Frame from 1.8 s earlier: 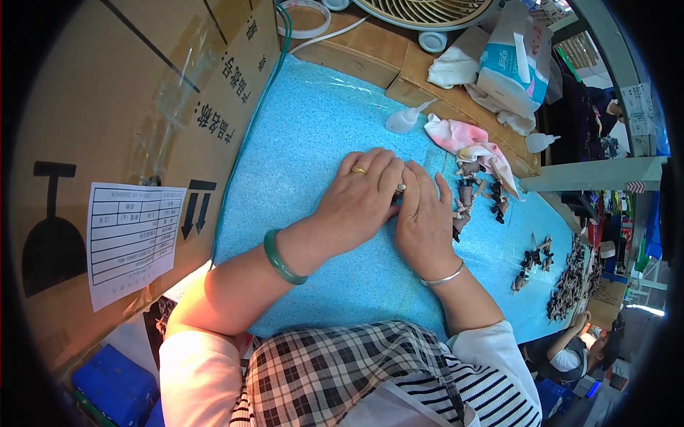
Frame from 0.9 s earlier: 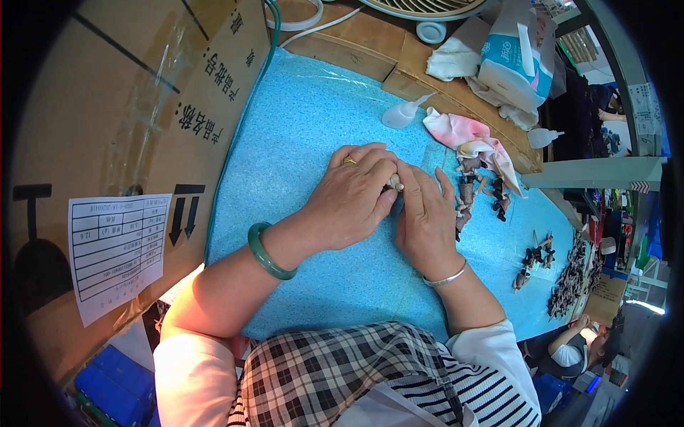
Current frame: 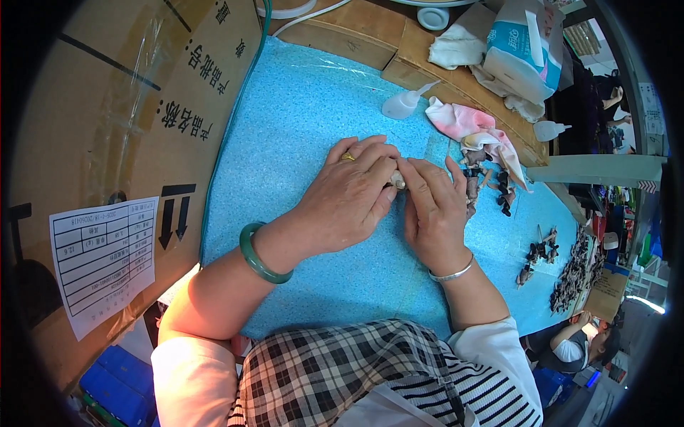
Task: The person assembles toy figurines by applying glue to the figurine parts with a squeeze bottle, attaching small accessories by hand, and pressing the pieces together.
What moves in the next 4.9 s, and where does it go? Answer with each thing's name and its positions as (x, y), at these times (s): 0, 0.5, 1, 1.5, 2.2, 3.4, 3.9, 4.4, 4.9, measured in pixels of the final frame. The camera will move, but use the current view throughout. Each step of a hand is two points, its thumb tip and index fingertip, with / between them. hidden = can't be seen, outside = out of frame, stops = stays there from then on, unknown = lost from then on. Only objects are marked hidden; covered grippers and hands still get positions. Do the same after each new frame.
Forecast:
toy figurine with grey coat and sword: (395, 180) (394, 181) (393, 184) (393, 181) (377, 183) (364, 178) (362, 173) (360, 176) (372, 178)
left hand: (387, 191)/(396, 163) (386, 190)/(395, 168) (386, 191)/(394, 172) (386, 195)/(394, 164) (371, 189)/(371, 172) (358, 185)/(363, 166) (356, 183)/(361, 164) (354, 187)/(360, 166) (366, 187)/(375, 164)
right hand: (412, 194)/(403, 161) (415, 195)/(402, 160) (410, 196)/(401, 164) (410, 194)/(404, 157) (390, 197)/(400, 168) (374, 195)/(389, 169) (376, 190)/(390, 169) (376, 195)/(386, 178) (389, 192)/(395, 180)

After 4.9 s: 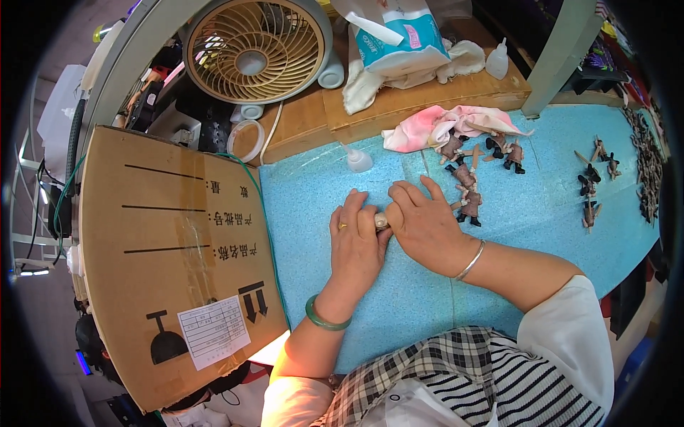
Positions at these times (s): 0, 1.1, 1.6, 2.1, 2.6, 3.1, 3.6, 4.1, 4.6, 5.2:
toy figurine with grey coat and sword: (381, 222) (378, 250) (383, 257) (386, 257) stops
left hand: (384, 229)/(375, 211) (363, 226)/(402, 241) (370, 233)/(398, 263) (375, 234)/(401, 263) (379, 229)/(399, 261) (380, 229)/(399, 261) (381, 229)/(402, 260) (382, 232)/(402, 263) stops
right hand: (398, 225)/(397, 213) (388, 248)/(379, 240) (391, 247)/(388, 241) (394, 247)/(392, 240) (397, 243)/(394, 236) (397, 241)/(395, 237) (399, 243)/(396, 238) stops

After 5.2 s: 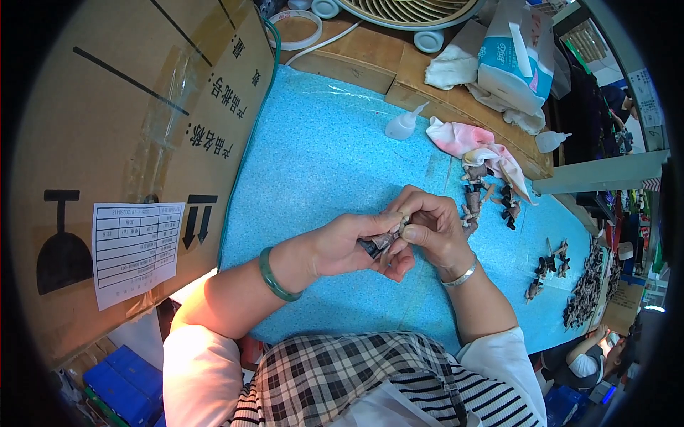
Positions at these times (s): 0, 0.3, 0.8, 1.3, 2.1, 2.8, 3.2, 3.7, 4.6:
toy figurine with grey coat and sword: (383, 239) (383, 239) (383, 239) (383, 238) (380, 206) (383, 219) (385, 210) (391, 214) (368, 199)
left hand: (391, 208)/(393, 253) (390, 210)/(395, 253) (391, 208)/(394, 253) (391, 209)/(396, 253) (380, 190)/(385, 206) (387, 199)/(389, 217) (387, 198)/(389, 206) (387, 215)/(394, 203) (348, 178)/(372, 186)
right hand: (404, 234)/(397, 221) (401, 233)/(399, 223) (405, 233)/(398, 223) (404, 233)/(396, 222) (404, 212)/(397, 178) (395, 226)/(397, 209) (397, 224)/(399, 198) (401, 220)/(402, 204) (396, 201)/(403, 175)

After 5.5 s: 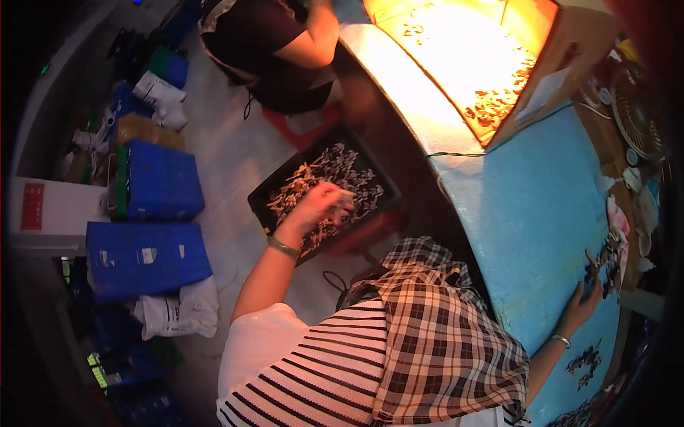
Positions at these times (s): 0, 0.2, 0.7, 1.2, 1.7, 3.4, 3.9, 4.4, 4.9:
toy figurine with grey coat and sword: (340, 208) (276, 205) hidden hidden hidden hidden hidden hidden hidden
toy figurine with grey coat and sword: hidden hidden hidden (580, 271) (598, 272) (588, 201) (587, 202) hidden hidden
translucent glue squeeze bottle: (605, 182) (605, 182) (605, 182) (605, 182) (605, 182) (624, 255) (615, 252) stops
left hand: (340, 191)/(343, 195) (280, 203)/(276, 206) (303, 195)/(299, 187) (489, 233)/(504, 235) (581, 271)/(586, 259) (582, 213)/(583, 201) (580, 214)/(582, 201) unknown
right hand: (584, 284)/(597, 274) (585, 279)/(597, 269) (584, 292)/(601, 281) (566, 277)/(581, 263) (598, 285)/(601, 267) (605, 254)/(623, 256) (597, 256)/(617, 251) stops

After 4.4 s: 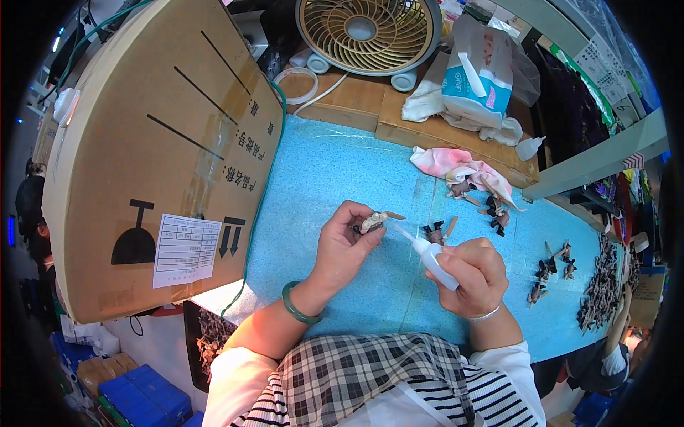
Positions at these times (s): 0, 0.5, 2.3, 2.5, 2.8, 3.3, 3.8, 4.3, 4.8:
right hand: (428, 268)/(439, 256) (433, 268)/(439, 257) (442, 270)/(440, 257) (444, 269)/(440, 257) (445, 270)/(442, 256) stops

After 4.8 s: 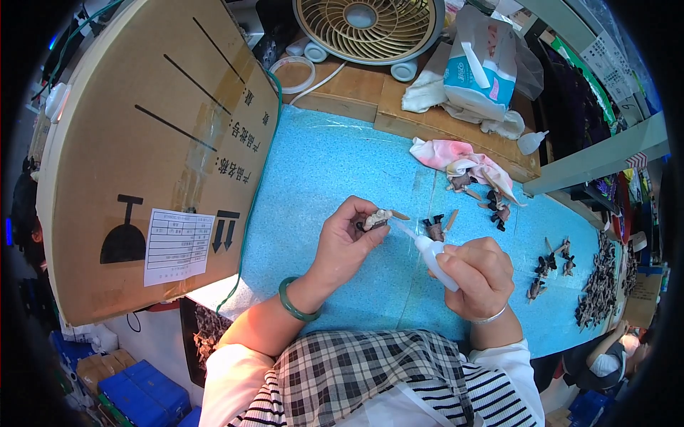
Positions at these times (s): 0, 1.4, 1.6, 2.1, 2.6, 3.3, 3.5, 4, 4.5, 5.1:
right hand: (447, 270)/(442, 254) (445, 271)/(440, 260) (429, 269)/(437, 267) (435, 269)/(437, 264) (433, 269)/(436, 264) (440, 271)/(436, 263) (441, 270)/(437, 261) (445, 271)/(440, 259) (444, 269)/(438, 258) (440, 272)/(433, 261)

